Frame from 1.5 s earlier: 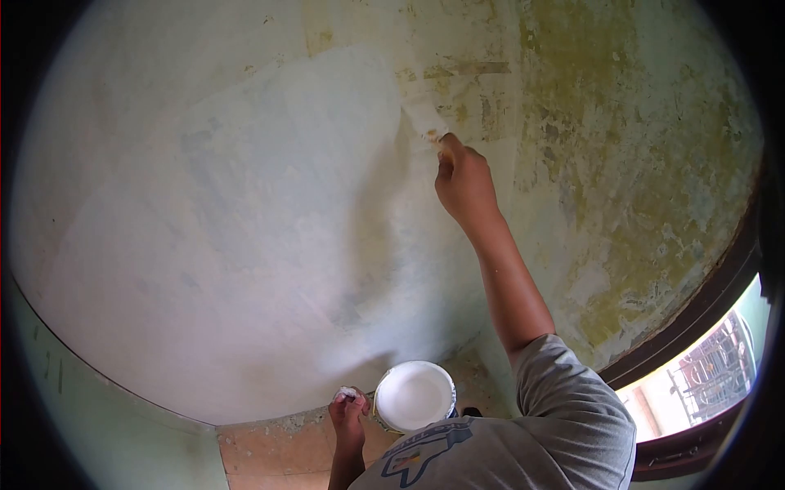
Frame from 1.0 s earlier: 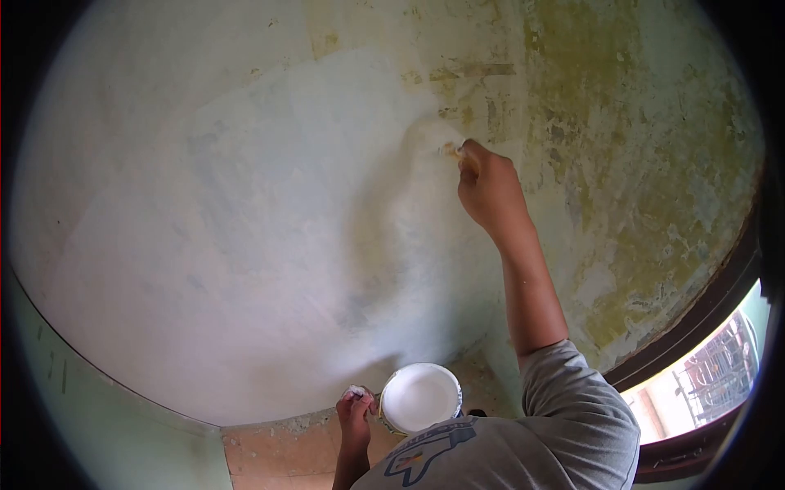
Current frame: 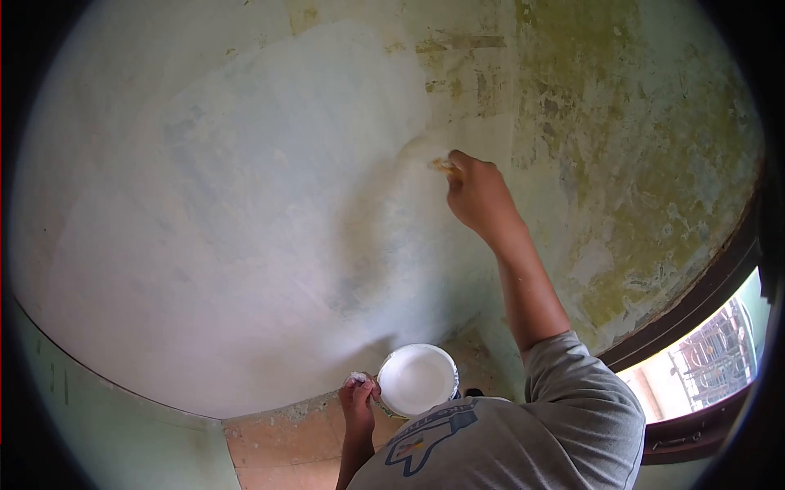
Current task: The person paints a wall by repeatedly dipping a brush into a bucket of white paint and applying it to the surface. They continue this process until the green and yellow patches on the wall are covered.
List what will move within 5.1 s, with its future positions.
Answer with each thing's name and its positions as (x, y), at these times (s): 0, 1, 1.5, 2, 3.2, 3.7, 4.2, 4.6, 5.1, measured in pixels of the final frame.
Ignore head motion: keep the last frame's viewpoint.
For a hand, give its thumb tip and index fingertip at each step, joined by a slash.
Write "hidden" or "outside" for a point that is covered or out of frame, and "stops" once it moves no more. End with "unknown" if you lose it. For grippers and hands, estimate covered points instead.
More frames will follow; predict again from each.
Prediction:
paintbrush with wooden handle: (434, 162) (442, 133) (476, 178) (475, 136) (472, 123) (469, 132) (460, 150) (448, 153) (436, 165)
small paint-stained rag: (358, 379) (368, 372) (359, 364) (376, 359) (384, 358) (376, 360) (376, 359) (370, 364) (367, 368)
left hand: (369, 383)/(370, 387) (379, 375)/(380, 381) (369, 366)/(369, 372) (386, 360)/(386, 367) (395, 360)/(394, 367) (386, 361)/(387, 367) (386, 361)/(388, 367) (380, 365)/(381, 371) (376, 369)/(376, 376)
right hand: (455, 170)/(451, 155) (459, 158)/(457, 144) (488, 203)/(494, 196) (484, 167)/(487, 148) (487, 138)/(482, 126) (482, 159)/(477, 146) (475, 170)/(471, 162) (464, 170)/(457, 158) (450, 186)/(450, 170)

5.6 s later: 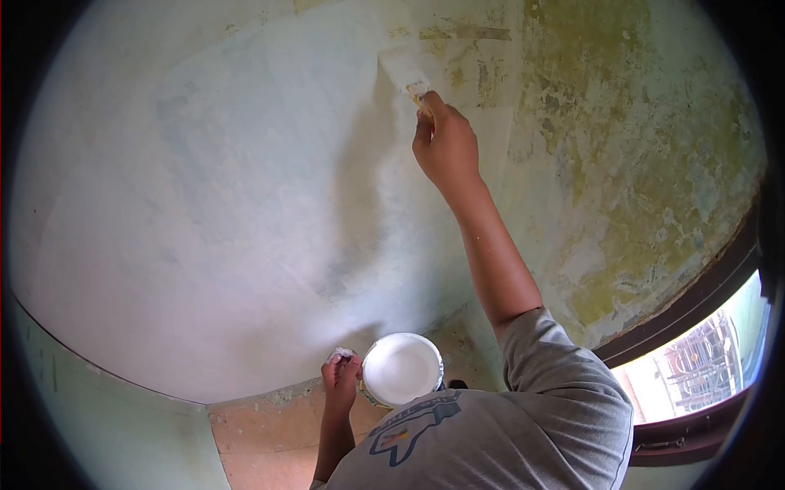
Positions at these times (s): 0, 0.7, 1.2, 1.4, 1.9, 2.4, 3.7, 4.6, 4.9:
paintbrush with wooden handle: (413, 86) (452, 111) (447, 131) (457, 160) (488, 192) (463, 105) (463, 87) (468, 115) (485, 100)
small paint-stained rag: (342, 355) (347, 362) (356, 356) (358, 354) (385, 343) (406, 349) (412, 348) (401, 354) (399, 354)
left hand: (357, 358)/(356, 362) (362, 364)/(360, 366) (368, 358)/(368, 361) (371, 356)/(370, 359) (398, 347)/(397, 351) (422, 350)/(417, 356) (427, 360)/(422, 359) (412, 365)/(411, 365) (415, 364)/(411, 364)
right hand: (427, 120)/(426, 104) (461, 148)/(460, 131) (460, 158)/(458, 145) (471, 184)/(472, 173) (499, 212)/(492, 220) (475, 128)/(466, 133) (465, 133)/(468, 102) (477, 146)/(477, 124) (494, 136)/(492, 116)

